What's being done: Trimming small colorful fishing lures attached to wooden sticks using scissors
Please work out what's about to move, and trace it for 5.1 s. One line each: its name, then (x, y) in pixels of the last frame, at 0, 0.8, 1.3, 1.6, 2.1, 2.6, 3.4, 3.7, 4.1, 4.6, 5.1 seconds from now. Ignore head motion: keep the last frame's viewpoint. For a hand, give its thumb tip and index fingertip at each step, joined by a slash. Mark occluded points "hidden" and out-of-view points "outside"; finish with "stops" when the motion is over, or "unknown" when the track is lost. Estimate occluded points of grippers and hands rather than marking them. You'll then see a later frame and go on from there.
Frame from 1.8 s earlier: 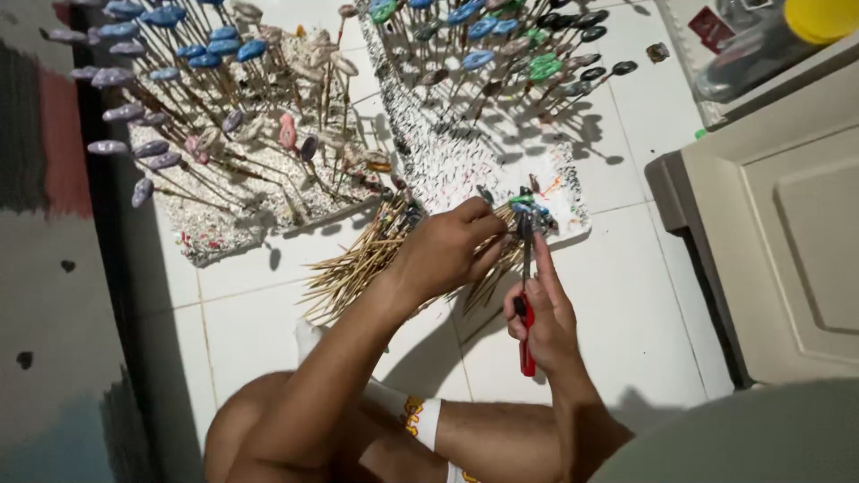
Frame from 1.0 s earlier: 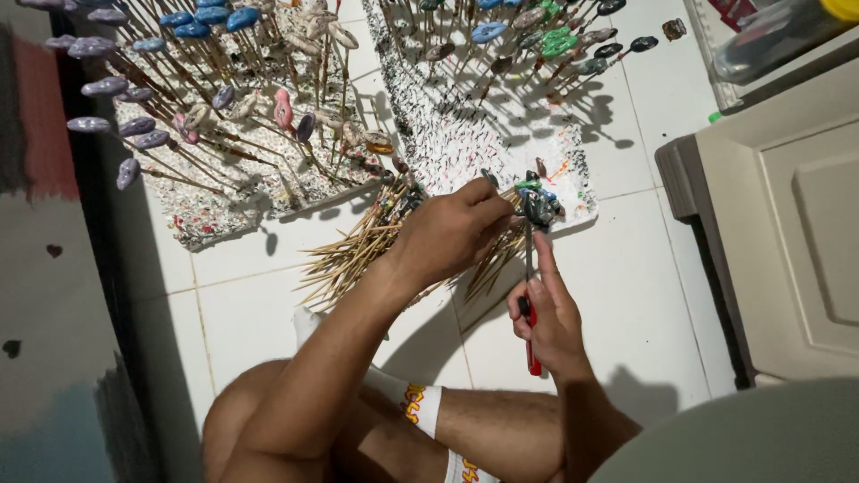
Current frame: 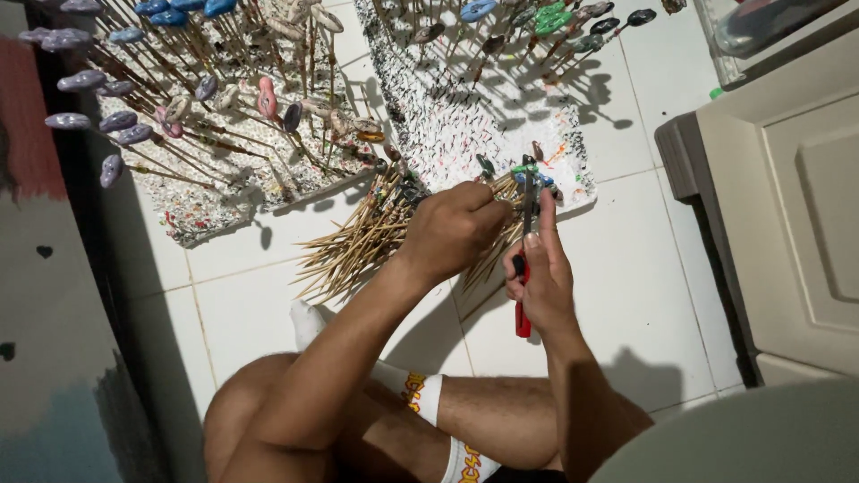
red utility knife: (523, 258) (521, 269) (523, 270) (554, 239) (548, 240) (561, 236) (567, 237) (583, 234) (557, 257) (538, 268) (540, 271)
dark gray lure on a wooden stick: (529, 209) (524, 205) (519, 200) (532, 219) (526, 235) (539, 233) (529, 225) (543, 222) (533, 206) stops
left hand: (501, 208)/(497, 216) (481, 200)/(483, 201) (482, 194)/(481, 196) (513, 222)/(519, 217) (518, 250)/(521, 229) (524, 244)/(522, 235) (519, 241)/(512, 227) (520, 234)/(531, 218) (510, 226)/(509, 216) (508, 212)/(495, 208) (498, 208)/(502, 199)
right hand: (535, 237)/(547, 193) (528, 240)/(539, 195) (525, 241)/(532, 197) (548, 225)/(537, 207) (527, 238)/(528, 212) (547, 230)/(538, 217) (537, 229)/(541, 209) (558, 224)/(552, 213) (568, 240)/(550, 204) (546, 253)/(537, 217) (548, 250)/(544, 216)

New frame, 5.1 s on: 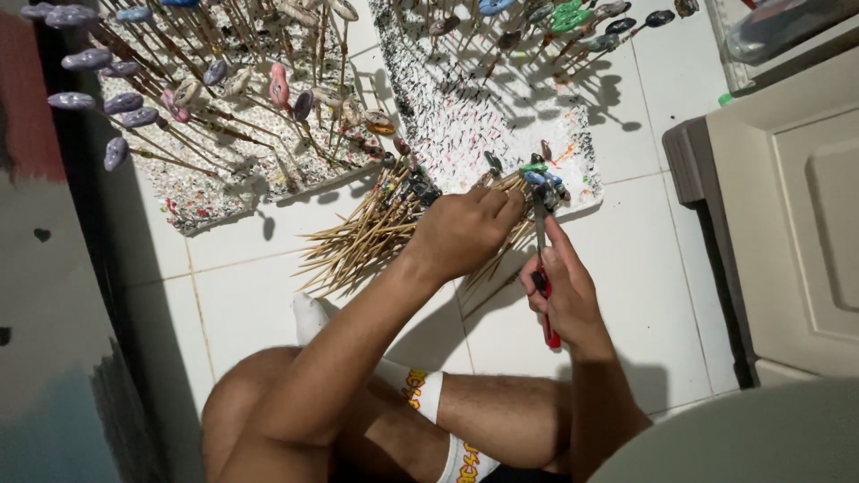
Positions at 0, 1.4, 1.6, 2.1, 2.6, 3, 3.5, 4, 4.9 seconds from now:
red utility knife: (544, 272) (576, 238) (584, 239) (589, 236) (598, 236) (600, 234) (613, 224) (613, 47) (672, 252)
dark gray lure on a wooden stick: (538, 208) (544, 225) (555, 222) (560, 217) (565, 211) hidden hidden hidden hidden
pinkish-brown lure on a wooden stick: hidden hidden hidden hidden hidden hidden hidden (578, 40) (628, 239)
left hand: (504, 209)/(508, 199) (533, 237)/(524, 232) (539, 238)/(532, 223) (531, 233)/(534, 218) (525, 231)/(519, 225) (502, 218)/(496, 211) (512, 211)/(508, 184) (499, 180)/(490, 160) (558, 214)/(566, 176)
right hand: (553, 252)/(549, 218) (561, 229)/(552, 212) (570, 228)/(563, 210) (573, 223)/(567, 205) (580, 220)/(579, 207) (585, 215)/(586, 198) (585, 220)/(601, 193) (575, 44)/(584, 37) (654, 240)/(639, 236)

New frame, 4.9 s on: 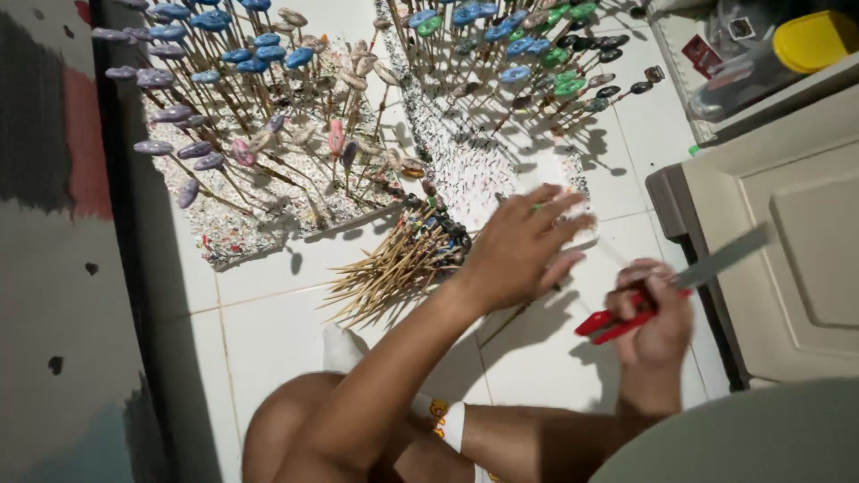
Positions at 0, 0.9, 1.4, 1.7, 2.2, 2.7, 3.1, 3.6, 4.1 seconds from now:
red utility knife: (675, 286) (576, 309) (558, 318) (557, 318) (557, 314) (563, 302) (557, 299) stops
pinkish-brown lure on a wooden stick: (636, 275) (566, 247) (569, 238) (568, 236) (567, 240) (569, 252) (567, 252) (564, 245) (547, 243)
left hand: (582, 251)/(587, 220) (548, 255)/(555, 247) (544, 250)/(545, 238) (542, 250)/(543, 240) (542, 249)/(541, 251) (548, 258)/(544, 266) (544, 249)/(539, 260) (533, 241)/(527, 247) (528, 243)/(523, 244)
right hand: (659, 275)/(645, 272) (585, 296)/(578, 256) (567, 308)/(566, 266) (566, 306)/(563, 265) (565, 303)/(566, 264) (574, 282)/(578, 244) (568, 284)/(577, 247) (560, 286)/(567, 251) (560, 287)/(565, 250)

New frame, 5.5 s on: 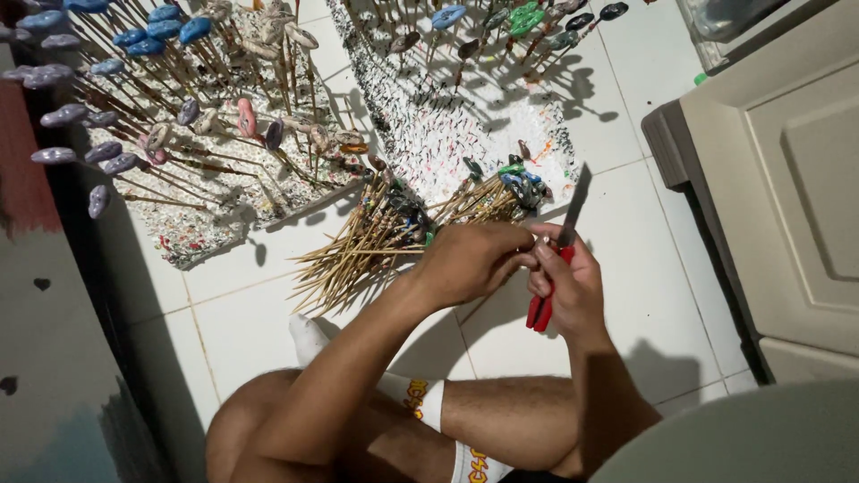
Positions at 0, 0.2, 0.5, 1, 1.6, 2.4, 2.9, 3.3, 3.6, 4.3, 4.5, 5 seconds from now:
red utility knife: (562, 248) (565, 249) (562, 247) (569, 243) (567, 247) (588, 242) (588, 241) (543, 276) (535, 281) (536, 277) (535, 275) (556, 266)
pinkish-brown lure on a wooden stick: (540, 243) (535, 261) (533, 260) (534, 252) (535, 247) (550, 253) (548, 252) (528, 204) (522, 198) (528, 220) (528, 222) (533, 230)
left hand: (522, 259)/(529, 250) (524, 265)/(522, 257) (524, 263)/(519, 253) (529, 250)/(524, 247) (521, 255)/(521, 243) (531, 269)/(529, 255) (528, 262)/(529, 250) (504, 229)/(497, 220) (496, 222)/(489, 215) (503, 228)/(503, 236) (511, 231)/(514, 234) (504, 233)/(512, 232)
right hand: (545, 248)/(537, 228) (544, 248)/(542, 223) (543, 243)/(535, 231) (545, 236)/(541, 234) (544, 240)/(542, 241) (562, 233)/(559, 237) (565, 229)/(556, 231) (552, 262)/(542, 224) (540, 265)/(530, 226) (543, 263)/(538, 229) (542, 260)/(531, 227) (558, 248)/(551, 215)

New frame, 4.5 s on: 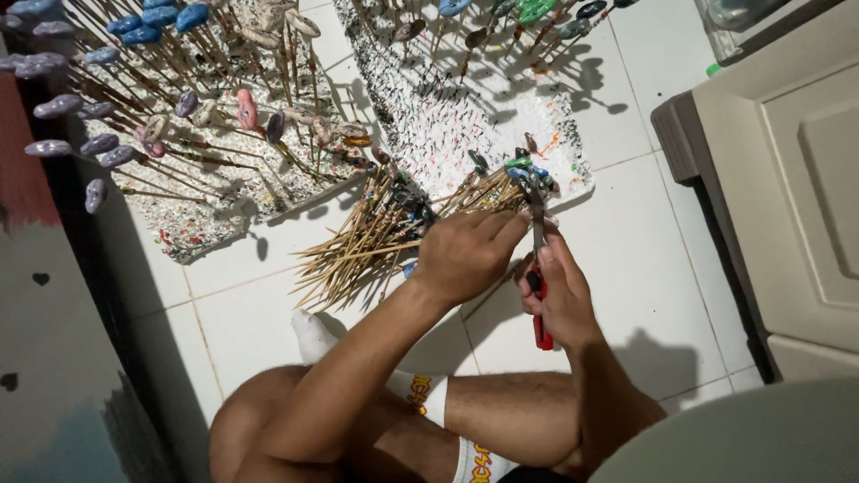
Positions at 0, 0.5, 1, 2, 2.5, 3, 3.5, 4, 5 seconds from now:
red utility knife: (540, 268) (562, 260) (579, 244) (606, 206) (611, 200) (580, 206) (571, 215) (587, 233) (584, 115)
pinkish-brown lure on a wooden stick: (534, 215) (539, 223) (546, 231) (572, 190) (577, 183) (555, 187) (551, 188) hidden hidden
left hand: (517, 223)/(519, 226) (509, 225)/(517, 224) (526, 245)/(536, 220) (523, 220)/(512, 221) (522, 223)/(526, 214) (487, 187)/(487, 161) (485, 182)/(483, 160) (478, 196)/(480, 178) (475, 157)/(475, 138)
right hand: (548, 253)/(536, 219) (564, 241)/(557, 207) (561, 232)/(550, 220) (586, 202)/(580, 179) (593, 194)/(594, 181) (568, 194)/(566, 183) (552, 207)/(562, 193) (565, 233)/(577, 213) (552, 111)/(556, 105)

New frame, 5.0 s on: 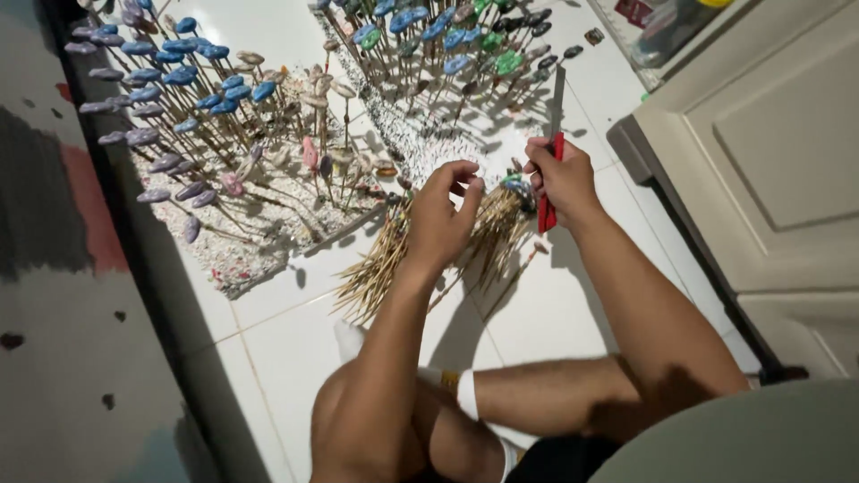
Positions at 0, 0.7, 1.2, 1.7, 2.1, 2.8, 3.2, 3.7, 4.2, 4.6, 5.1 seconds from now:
red utility knife: (554, 150) (538, 63) (585, 236) (546, 255) (533, 280) (532, 286) (533, 285) (534, 282) (532, 269) stops
green lure on a wooden stick: (509, 63) (502, 57) (560, 223) (519, 205) (515, 198) (506, 196) (505, 195) (510, 199) (518, 216) stops
left hand: (479, 184)/(476, 170) (465, 176)/(463, 165) (530, 229)/(534, 197) (501, 224)/(502, 216) (499, 223)/(497, 210) (490, 215)/(489, 207) (490, 221)/(489, 214) (495, 227)/(491, 230) (500, 232)/(498, 237) (505, 225)/(506, 227) (501, 228)/(499, 227)
right hand: (530, 149)/(531, 146) (516, 53)/(519, 64) (576, 229)/(567, 218) (549, 244)/(540, 212) (534, 263)/(530, 223) (530, 266)/(524, 228) (531, 265)/(523, 227) (532, 261)/(527, 221) (531, 248)/(529, 210) stops

